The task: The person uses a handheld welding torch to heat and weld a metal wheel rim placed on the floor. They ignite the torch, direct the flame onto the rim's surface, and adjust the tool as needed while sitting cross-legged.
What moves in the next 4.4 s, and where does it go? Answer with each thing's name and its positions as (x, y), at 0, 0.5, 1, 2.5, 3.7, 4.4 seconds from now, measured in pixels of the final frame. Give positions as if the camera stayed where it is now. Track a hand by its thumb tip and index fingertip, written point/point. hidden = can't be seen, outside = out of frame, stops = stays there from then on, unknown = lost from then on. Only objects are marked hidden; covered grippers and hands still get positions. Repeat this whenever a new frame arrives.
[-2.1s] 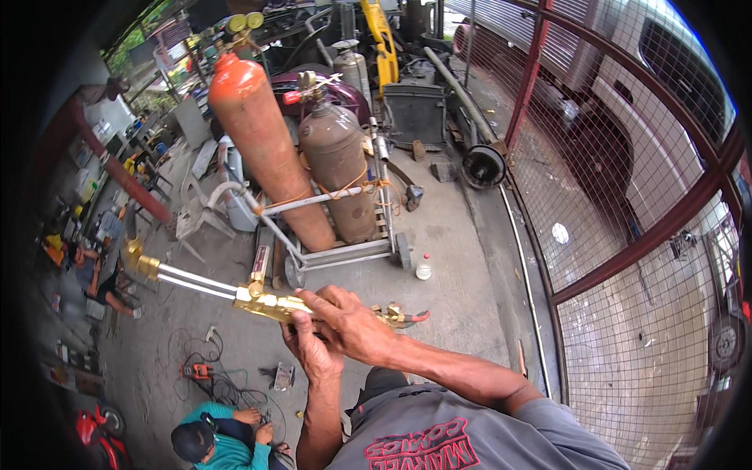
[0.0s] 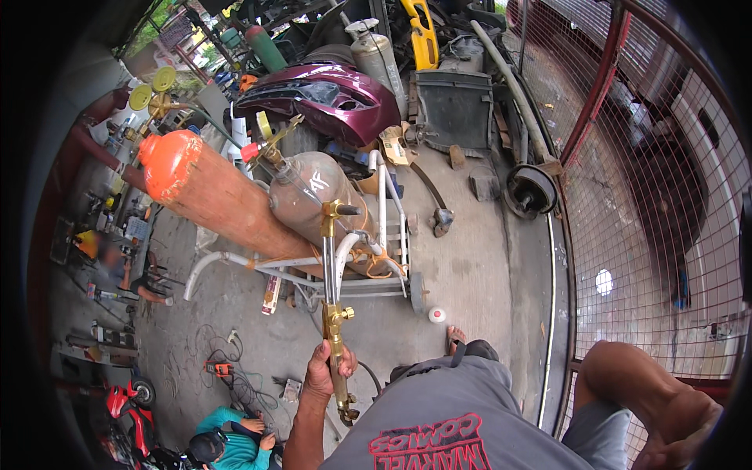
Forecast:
brass welding torch with hose: (334, 320) (332, 325) (321, 337) (420, 362) (443, 329) (426, 352)
left hand: (318, 342)/(345, 359) (318, 349)/(347, 368) (309, 356)/(340, 370) (472, 413)/(466, 418) (463, 423)/(455, 427) (473, 424)/(469, 427)

